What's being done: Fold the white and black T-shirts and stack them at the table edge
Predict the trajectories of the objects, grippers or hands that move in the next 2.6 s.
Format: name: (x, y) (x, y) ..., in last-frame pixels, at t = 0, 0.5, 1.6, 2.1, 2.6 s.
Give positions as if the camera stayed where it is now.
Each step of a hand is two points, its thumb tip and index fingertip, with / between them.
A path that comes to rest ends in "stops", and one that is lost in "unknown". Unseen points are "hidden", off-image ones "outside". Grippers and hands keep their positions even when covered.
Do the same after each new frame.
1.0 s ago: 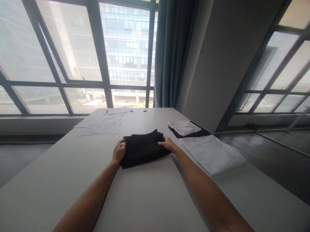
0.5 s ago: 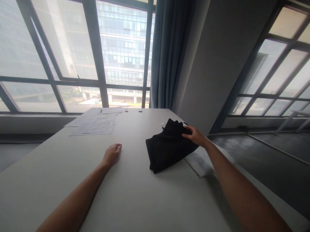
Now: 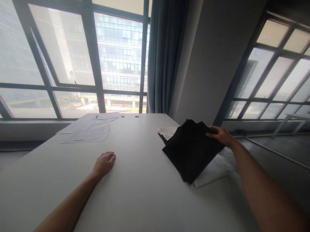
folded black T-shirt: (193, 150) (200, 156) stops
left hand: (115, 155)/(116, 156) (115, 156)/(116, 155) (118, 170)/(115, 161) outside unknown
right hand: (204, 134)/(203, 131) (168, 143)/(169, 137) (133, 163)/(138, 154) (142, 195)/(142, 178) (143, 196)/(143, 180)

